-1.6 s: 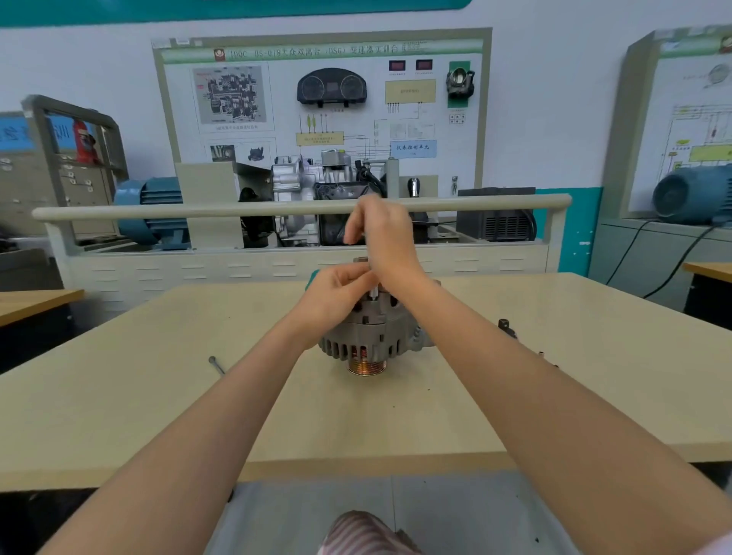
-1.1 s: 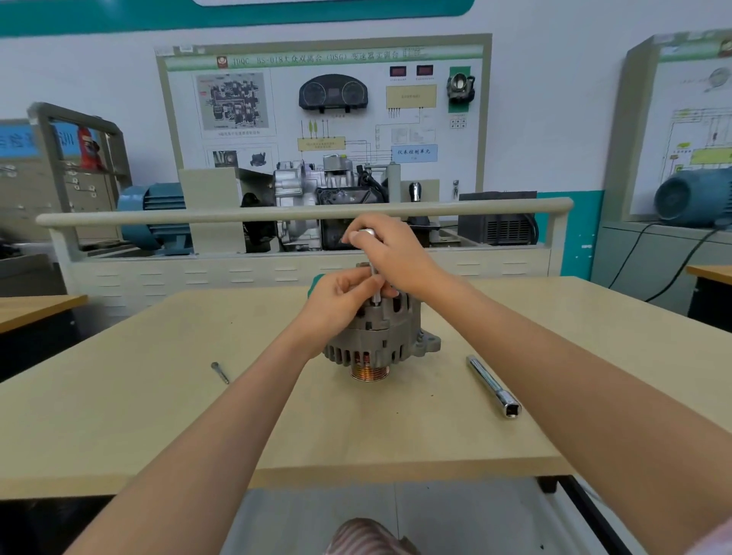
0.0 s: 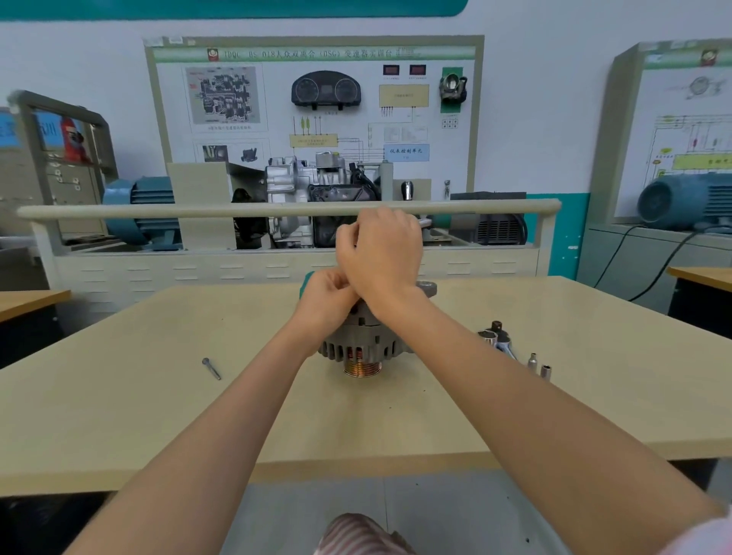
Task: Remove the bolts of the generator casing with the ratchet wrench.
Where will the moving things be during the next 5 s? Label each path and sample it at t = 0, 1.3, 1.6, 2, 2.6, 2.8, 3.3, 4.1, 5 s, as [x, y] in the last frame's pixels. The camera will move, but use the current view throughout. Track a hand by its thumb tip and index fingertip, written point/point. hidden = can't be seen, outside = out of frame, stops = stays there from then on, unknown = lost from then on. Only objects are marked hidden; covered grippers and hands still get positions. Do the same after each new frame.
green-handled ratchet wrench with extension and socket: [424, 223] [428, 224] [368, 238] [432, 227] [442, 237] [417, 224] [446, 236] [370, 292] [372, 244]
left hand: [361, 286]/[370, 298] [361, 287]/[371, 293] [379, 271]/[393, 275] [354, 286]/[362, 294] [359, 282]/[369, 286] [373, 275]/[384, 283] [362, 280]/[369, 283] [372, 278]/[385, 286] [377, 271]/[393, 270]
right hand: [353, 221]/[358, 240] [351, 227]/[354, 241] [367, 196]/[370, 225] [348, 226]/[357, 234] [352, 234]/[362, 236] [356, 202]/[355, 239] [354, 235]/[364, 234] [354, 199]/[359, 237] [369, 204]/[362, 226]

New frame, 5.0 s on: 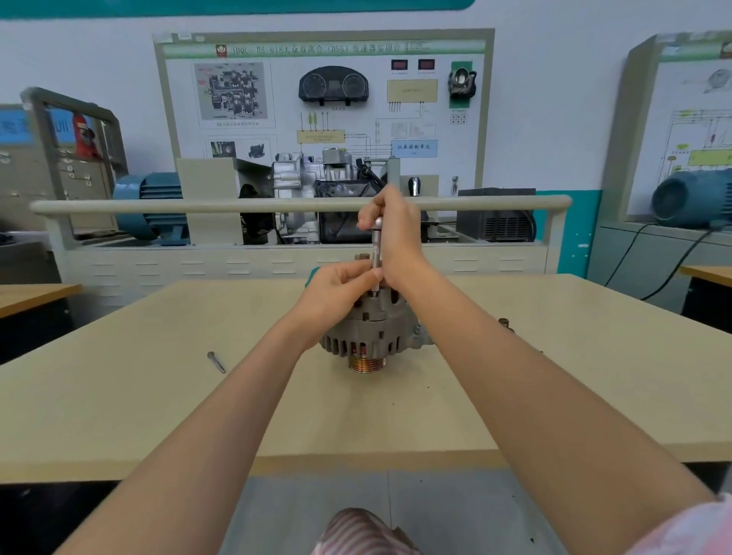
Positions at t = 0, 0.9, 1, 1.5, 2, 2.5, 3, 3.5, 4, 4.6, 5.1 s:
green-handled ratchet wrench with extension and socket: [376, 238] [444, 229] [425, 223] [443, 225] [408, 209] [373, 236] [372, 247] [428, 219] [424, 215] [424, 211] [372, 287]
left hand: [381, 266]/[397, 265] [367, 284]/[379, 289] [381, 273]/[394, 271] [361, 286]/[370, 295] [369, 276]/[382, 285] [379, 264]/[396, 261] [382, 268]/[396, 266] [363, 285]/[367, 294] [364, 284]/[371, 293] [362, 284]/[370, 294] [376, 276]/[390, 277]
right hand: [374, 198]/[366, 220] [364, 214]/[361, 234] [370, 197]/[367, 235] [359, 219]/[363, 231] [360, 203]/[349, 237] [375, 190]/[374, 215] [371, 188]/[369, 221] [352, 210]/[350, 236] [358, 212]/[354, 235] [356, 213]/[352, 234] [368, 193]/[358, 226]

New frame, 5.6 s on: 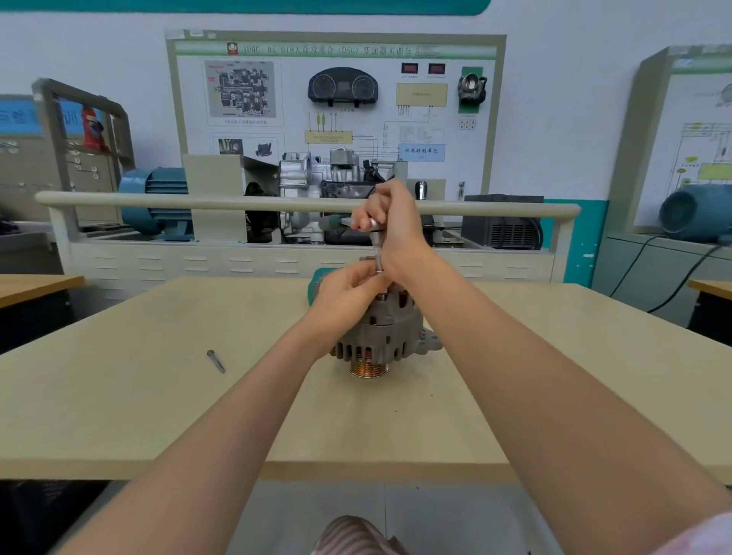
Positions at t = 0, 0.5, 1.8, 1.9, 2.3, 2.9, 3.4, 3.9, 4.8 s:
green-handled ratchet wrench with extension and socket: [375, 235] [445, 226] [382, 289] [384, 237] [438, 215] [445, 221] [383, 290] [385, 235] [380, 248]
left hand: [390, 271]/[401, 272] [373, 284]/[378, 290] [388, 270]/[403, 277] [393, 265]/[407, 274] [374, 279]/[382, 281] [372, 282]/[380, 282] [386, 272]/[400, 276] [390, 270]/[406, 272] [388, 272]/[399, 268]
right hand: [374, 188]/[375, 216] [366, 220]/[368, 226] [373, 190]/[371, 227] [383, 190]/[383, 218] [350, 216]/[356, 233] [353, 224]/[366, 224] [374, 192]/[376, 221] [384, 190]/[389, 214] [376, 195]/[379, 222]

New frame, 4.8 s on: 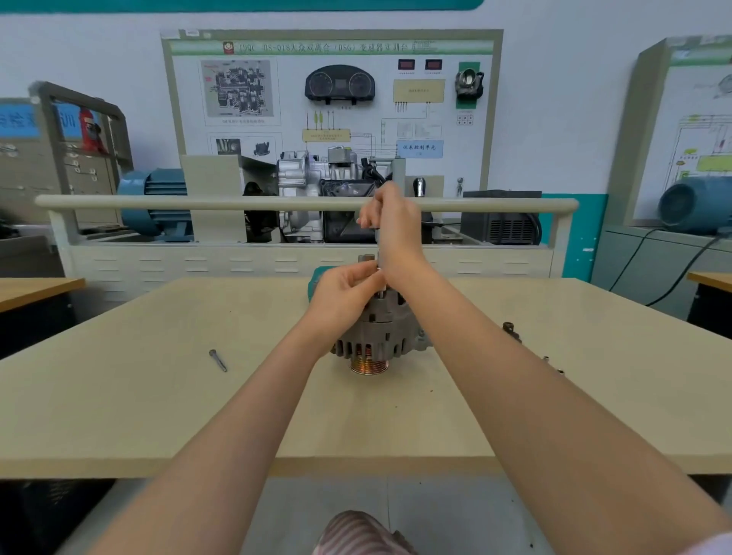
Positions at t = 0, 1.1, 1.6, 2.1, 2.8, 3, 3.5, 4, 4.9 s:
green-handled ratchet wrench with extension and socket: [379, 246] [444, 218] [380, 231] [448, 222] [442, 217] [439, 217] [422, 202] [381, 234] [435, 212]
left hand: [387, 270]/[398, 266] [367, 282]/[373, 288] [390, 265]/[406, 267] [367, 281]/[378, 288] [369, 279]/[378, 287] [375, 277]/[384, 283] [374, 279]/[385, 287] [388, 264]/[403, 259] [382, 276]/[394, 281]
right hand: [374, 194]/[377, 220] [360, 225]/[367, 225] [387, 180]/[386, 218] [363, 224]/[375, 221] [361, 225]/[367, 228] [355, 208]/[360, 234] [358, 210]/[356, 239] [385, 184]/[381, 205] [370, 195]/[374, 230]

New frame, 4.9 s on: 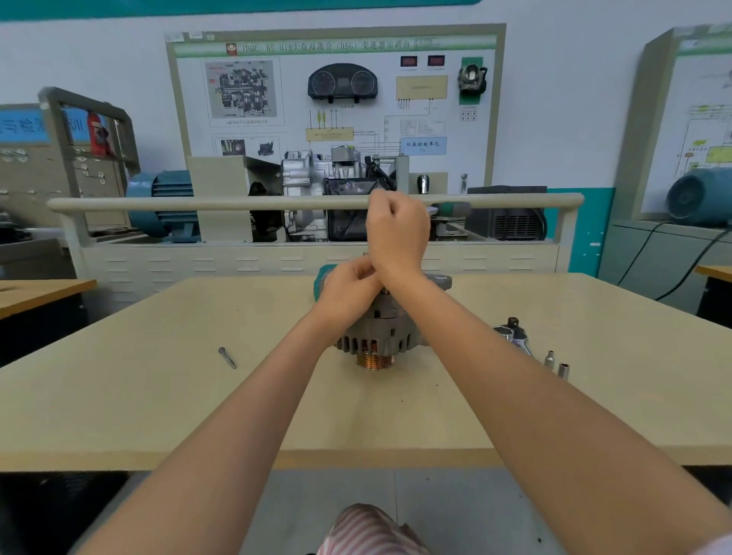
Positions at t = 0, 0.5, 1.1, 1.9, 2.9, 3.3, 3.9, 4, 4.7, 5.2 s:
green-handled ratchet wrench with extension and socket: [438, 209] [386, 227] [384, 225] [382, 236] [440, 209] [381, 223] [447, 213] [445, 212] [382, 224] [431, 207]
left hand: [386, 273]/[398, 278] [397, 267]/[409, 275] [396, 261]/[411, 277] [392, 267]/[404, 277] [384, 272]/[392, 275] [394, 263]/[408, 268] [371, 279]/[378, 287] [374, 278]/[382, 283] [395, 265]/[407, 267] [386, 274]/[397, 278]
right hand: [373, 193]/[377, 228] [392, 189]/[388, 213] [392, 182]/[402, 205] [384, 185]/[381, 213] [364, 207]/[370, 222] [379, 183]/[386, 203] [364, 218]/[375, 219] [363, 209]/[370, 219] [384, 184]/[385, 210] [369, 186]/[371, 224]

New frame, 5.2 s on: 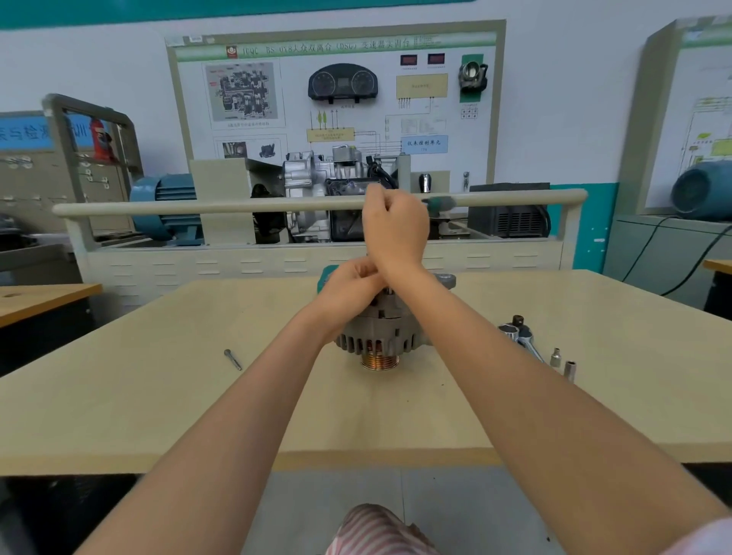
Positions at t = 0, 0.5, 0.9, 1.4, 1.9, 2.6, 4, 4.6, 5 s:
green-handled ratchet wrench with extension and socket: [435, 205] [430, 201] [388, 231] [446, 208] [387, 284] [444, 210] [387, 225] [386, 224] [452, 214]
left hand: [390, 274]/[401, 277] [380, 277]/[390, 281] [399, 264]/[413, 269] [383, 274]/[389, 274] [392, 272]/[404, 275] [388, 273]/[398, 276] [398, 264]/[412, 264] [397, 265]/[413, 266] [376, 276]/[383, 284]
right hand: [372, 185]/[375, 224] [373, 203]/[363, 224] [386, 180]/[383, 215] [361, 212]/[371, 221] [382, 188]/[367, 218] [372, 186]/[369, 225] [394, 178]/[386, 204] [387, 180]/[389, 209] [375, 209]/[380, 216]

